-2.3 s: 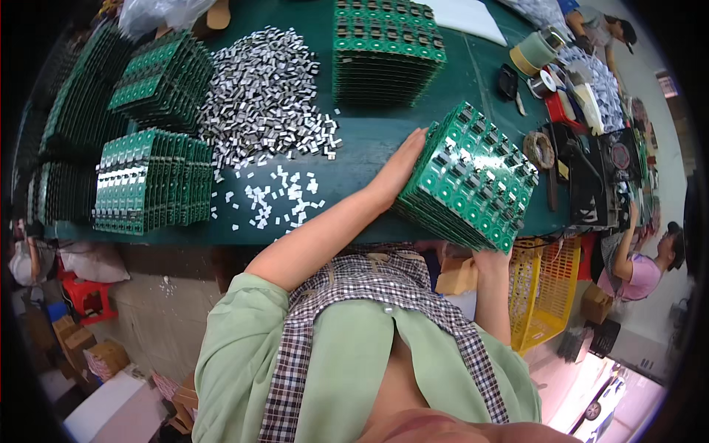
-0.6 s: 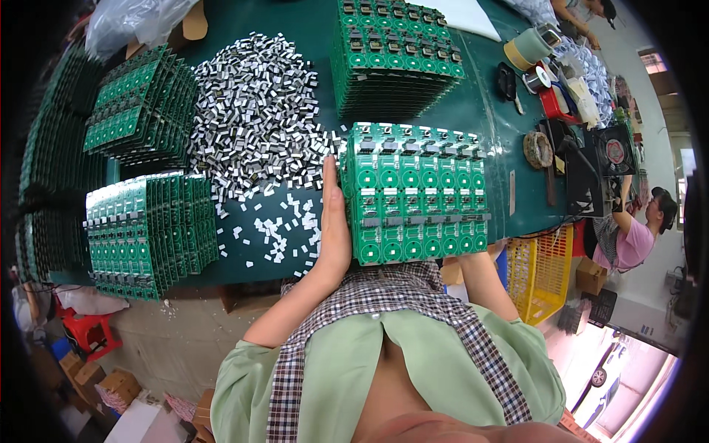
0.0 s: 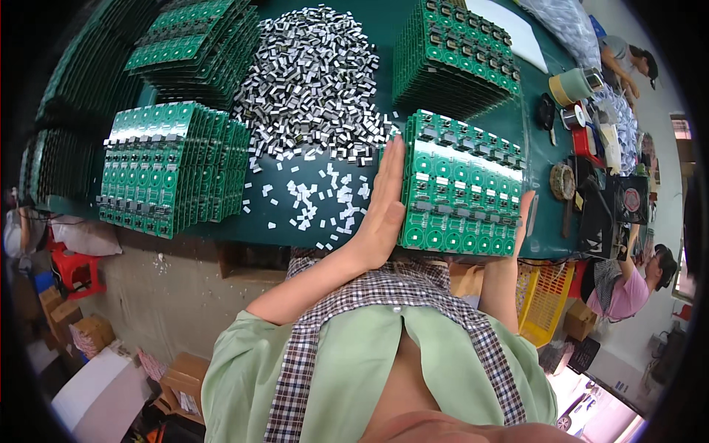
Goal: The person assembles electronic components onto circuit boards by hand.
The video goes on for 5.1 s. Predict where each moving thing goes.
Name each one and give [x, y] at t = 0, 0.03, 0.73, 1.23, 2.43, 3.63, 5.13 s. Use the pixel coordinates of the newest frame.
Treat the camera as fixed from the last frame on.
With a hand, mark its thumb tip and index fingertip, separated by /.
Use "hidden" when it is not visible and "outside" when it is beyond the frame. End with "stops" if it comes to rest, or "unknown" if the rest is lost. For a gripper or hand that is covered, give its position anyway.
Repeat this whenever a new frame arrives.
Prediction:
small black and white component: hidden hidden [327, 151] [401, 285] [414, 290] [417, 291] hidden
left hand: [398, 201]/[394, 144] [397, 202]/[394, 144] [329, 162]/[330, 145] [388, 281]/[395, 257] [399, 285]/[398, 278] [405, 281]/[412, 272] [386, 195]/[384, 152]
right hand: [528, 189]/[489, 171] [528, 189]/[489, 170] [581, 232]/[565, 192] [398, 280]/[408, 272] [409, 283]/[419, 271] [423, 287]/[426, 281] [415, 210]/[407, 180]

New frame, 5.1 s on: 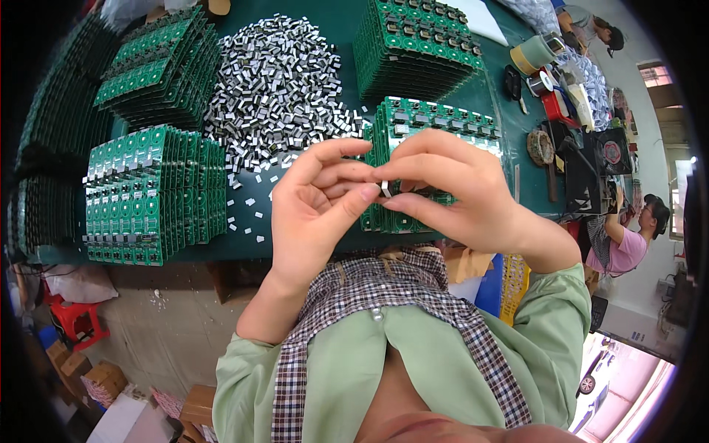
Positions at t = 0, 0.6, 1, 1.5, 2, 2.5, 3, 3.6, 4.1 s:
small black and white component: [387, 188] [409, 198] [416, 202] [416, 198] [413, 199] [421, 208] [429, 223] [440, 248] [449, 160]
left hand: [368, 187]/[360, 145] [396, 213]/[394, 189] [401, 210]/[399, 190] [403, 203]/[396, 194] [407, 209]/[397, 176] [408, 217]/[405, 199] [413, 223]/[410, 216] [419, 249]/[432, 237] [371, 202]/[385, 185]
right hand: [400, 197]/[387, 168] [412, 209]/[414, 185] [420, 209]/[421, 185] [424, 205]/[420, 184] [421, 201]/[424, 186] [427, 212]/[431, 196] [432, 229]/[431, 213] [447, 255]/[448, 241] [450, 167]/[450, 152]

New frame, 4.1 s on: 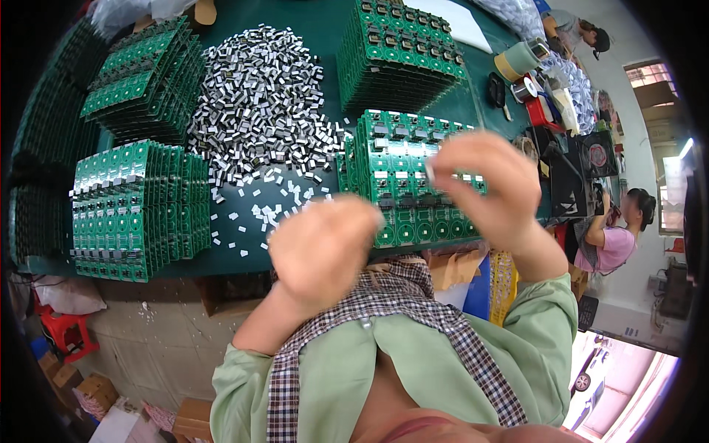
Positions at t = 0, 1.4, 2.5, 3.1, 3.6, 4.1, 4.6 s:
small black and white component: [431, 172] [403, 144] stops
small black and white component: hidden [385, 233] [421, 276] [430, 146] [419, 144] stops
small black and white component: hidden hidden hidden hidden hidden [392, 247] [408, 234]
left hand: [353, 215]/[367, 199] [376, 232]/[366, 191] [403, 272]/[406, 264] [300, 185]/[302, 166] [278, 182]/[281, 166] [387, 245]/[386, 220] [390, 242]/[388, 229]
right hand: [432, 179]/[432, 163] [401, 237]/[393, 212] [420, 276]/[419, 262] [440, 160]/[438, 145] [429, 156]/[428, 144] [412, 250]/[404, 238] [411, 240]/[417, 223]

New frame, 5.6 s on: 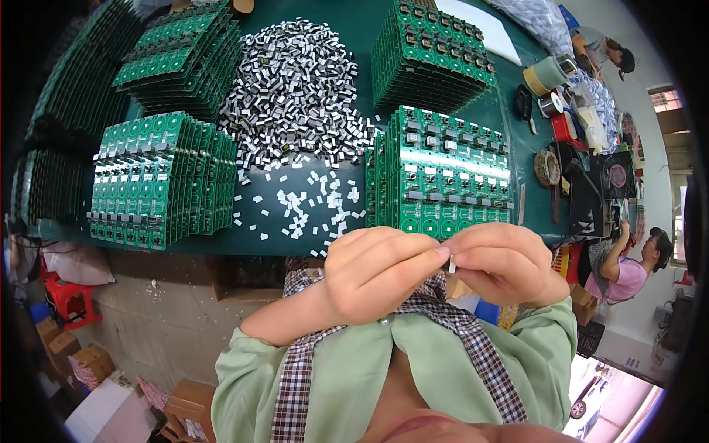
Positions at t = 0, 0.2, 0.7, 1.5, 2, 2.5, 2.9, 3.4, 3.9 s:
small black and white component: [451, 264] [446, 252] [465, 147] [469, 150] stops
small black and white component: hidden hidden hidden [425, 228] [444, 233] [444, 235] [453, 244] [453, 254] [453, 254]
left hand: [424, 257]/[439, 250] [419, 250]/[429, 243] [327, 166]/[330, 152] [407, 223]/[407, 209] [419, 242]/[424, 216] [422, 238]/[426, 224] [431, 239]/[433, 232] [430, 251]/[433, 242] [431, 246]/[441, 241]
right hand: [446, 265]/[456, 252] [446, 254]/[454, 243] [471, 154]/[474, 145] [448, 237]/[448, 217] [440, 239]/[451, 223] [437, 241]/[441, 220] [442, 246]/[448, 228] [442, 257]/[449, 237] [451, 252]/[459, 246]

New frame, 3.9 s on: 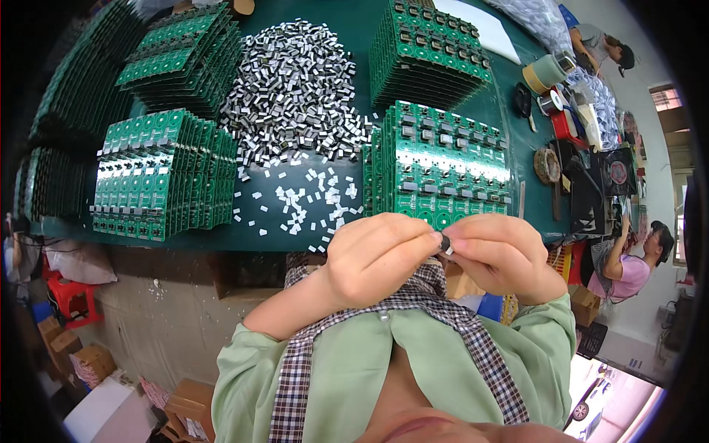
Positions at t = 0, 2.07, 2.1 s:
small black and white component: [445, 245] [479, 151] [479, 151]
left hand: [425, 239]/[434, 233] [410, 235]/[412, 213] [406, 233]/[408, 212]
right hand: [446, 245]/[453, 238] [438, 236]/[443, 227] [441, 241]/[446, 232]

